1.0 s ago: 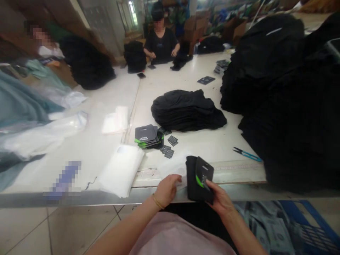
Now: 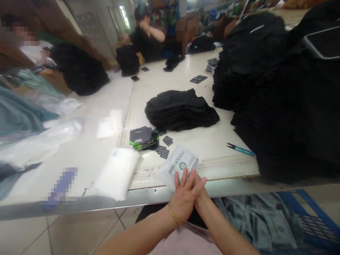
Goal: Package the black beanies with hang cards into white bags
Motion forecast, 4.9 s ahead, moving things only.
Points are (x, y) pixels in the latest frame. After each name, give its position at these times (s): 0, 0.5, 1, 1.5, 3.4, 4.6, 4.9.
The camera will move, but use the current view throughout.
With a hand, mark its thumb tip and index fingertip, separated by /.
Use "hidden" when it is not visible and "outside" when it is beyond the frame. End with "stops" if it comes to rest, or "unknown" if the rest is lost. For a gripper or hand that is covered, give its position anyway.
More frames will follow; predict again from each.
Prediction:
white plastic bag: (179, 168) (175, 180) (173, 186) (207, 196) hidden hidden hidden
black beanie: hidden hidden hidden hidden (191, 152) (194, 168) (202, 165)
left hand: (191, 192)/(202, 179) (190, 190)/(192, 174) (187, 158)/(186, 160) (208, 161)/(209, 155) (161, 172)/(165, 173) (178, 164)/(181, 163) (181, 160)/(185, 165)
right hand: (183, 176)/(179, 171) (192, 167)/(189, 174) (188, 164)/(190, 171) (224, 185)/(218, 181) (249, 158)/(250, 155) (177, 201)/(167, 193) (202, 175)/(197, 173)

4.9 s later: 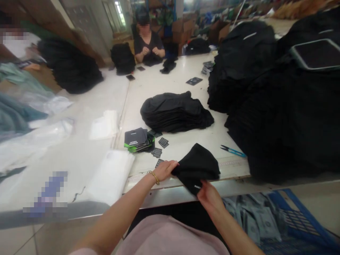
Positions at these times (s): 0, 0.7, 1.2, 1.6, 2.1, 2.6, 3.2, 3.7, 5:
black beanie: (197, 167) (198, 169) (191, 173) (185, 183) (184, 177) (177, 176) (180, 176) (195, 175) (185, 179)
black and green hang card: hidden hidden hidden (135, 137) (133, 137) (159, 160) (153, 158) (187, 174) (181, 186)
small black label: (159, 164) (159, 164) (159, 164) (159, 164) (159, 164) hidden hidden (162, 164) (185, 182)
left hand: (176, 162)/(181, 168) (187, 152)/(189, 159) (190, 166)/(180, 160) (187, 179)/(177, 162) (134, 137)/(125, 134) (155, 158)/(152, 154) (151, 157)/(147, 152) (163, 167)/(163, 159) (121, 166)/(122, 166)
right hand: (197, 177)/(191, 175) (208, 174)/(203, 175) (198, 179)/(196, 179) (196, 171)/(184, 171) (184, 172)/(183, 170) (180, 167)/(178, 165) (182, 169)/(181, 166) (192, 173)/(194, 168) (185, 179)/(185, 173)

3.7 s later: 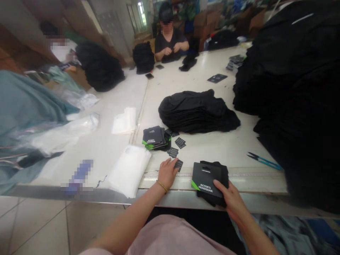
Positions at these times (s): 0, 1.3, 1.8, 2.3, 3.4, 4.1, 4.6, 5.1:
black beanie: (216, 181) (203, 184) (197, 192) (213, 188) hidden hidden hidden hidden
black and green hang card: (207, 179) (199, 190) (197, 211) (221, 186) hidden hidden hidden hidden
small black label: (178, 164) (203, 187) (204, 206) (224, 190) hidden hidden hidden hidden
white plastic bag: (130, 169) (131, 167) (160, 159) (184, 173) (194, 182) (196, 196) (237, 206) (306, 247)
left hand: (179, 167)/(180, 160) (138, 160)/(138, 161) (159, 169)/(160, 161) (184, 195)/(193, 195) (211, 211)/(216, 189) (202, 165)/(201, 167) (222, 175)/(222, 166) (193, 153)/(190, 143)
right hand: (213, 179)/(213, 174) (204, 184)/(203, 177) (204, 199)/(197, 189) (218, 186)/(213, 186) (204, 186)/(193, 178) (208, 174)/(210, 181) (247, 201)/(240, 191) unknown

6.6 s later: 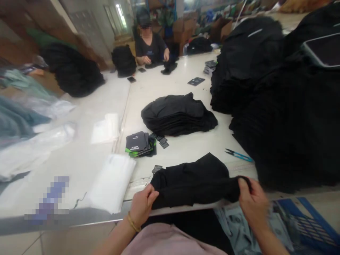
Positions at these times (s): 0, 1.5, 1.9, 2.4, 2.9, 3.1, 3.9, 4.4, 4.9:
black beanie: (195, 182) (206, 171) (206, 174) (188, 181) (184, 180) (184, 182) (200, 179) (181, 184) (155, 201)
black and green hang card: (135, 142) (135, 142) (135, 142) (135, 142) (136, 141) (136, 141) (194, 177) (180, 184) (157, 208)
small black label: hidden hidden hidden (158, 176) (158, 176) (158, 176) (160, 175) (179, 181) (160, 205)
left hand: (156, 189)/(153, 198) (192, 172)/(203, 165) (200, 167)/(192, 163) (189, 177)/(174, 163) (146, 148)/(132, 139) (135, 142)/(126, 140) (158, 174)/(158, 169) (180, 185)/(182, 178) (119, 170)/(120, 167)
right hand: (240, 179)/(238, 176) (195, 196)/(199, 179) (217, 175)/(211, 172) (203, 184)/(201, 181) (181, 179)/(181, 175) (183, 178)/(183, 174) (197, 180)/(197, 174) (181, 181)/(180, 174) (160, 197)/(156, 190)

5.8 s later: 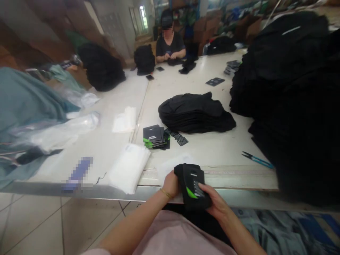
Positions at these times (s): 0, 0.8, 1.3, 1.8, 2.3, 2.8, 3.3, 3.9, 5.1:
black beanie: (190, 186) (203, 189) hidden hidden hidden hidden hidden hidden hidden
white plastic bag: hidden (183, 168) (192, 189) (189, 190) (187, 189) (217, 204) (297, 244) hidden hidden
black beanie: hidden hidden hidden hidden hidden hidden (202, 107) (198, 103) (202, 179)
right hand: (198, 183)/(193, 181) (199, 179)/(196, 174) unknown

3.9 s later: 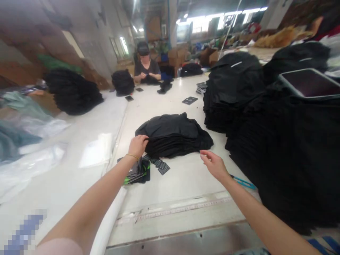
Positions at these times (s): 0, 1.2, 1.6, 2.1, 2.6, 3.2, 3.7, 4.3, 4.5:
black beanie: (173, 127) (185, 227) (175, 219) (186, 226) (203, 218) (203, 218) (179, 230) (182, 220) (181, 221)
left hand: (148, 141)/(149, 139) (140, 228)/(141, 240) (135, 229)/(133, 228) (180, 204)/(182, 207) (183, 222)/(189, 202) (194, 202)/(186, 196) (182, 223)/(173, 207) (131, 167)/(118, 163) unknown
right hand: (202, 156)/(199, 152) (225, 191)/(224, 186) (203, 179)/(204, 172) (178, 247)/(170, 236) (207, 243)/(213, 221) (213, 220)/(210, 216) (200, 231)/(195, 229) (182, 217)/(181, 210) (181, 214)/(180, 210)

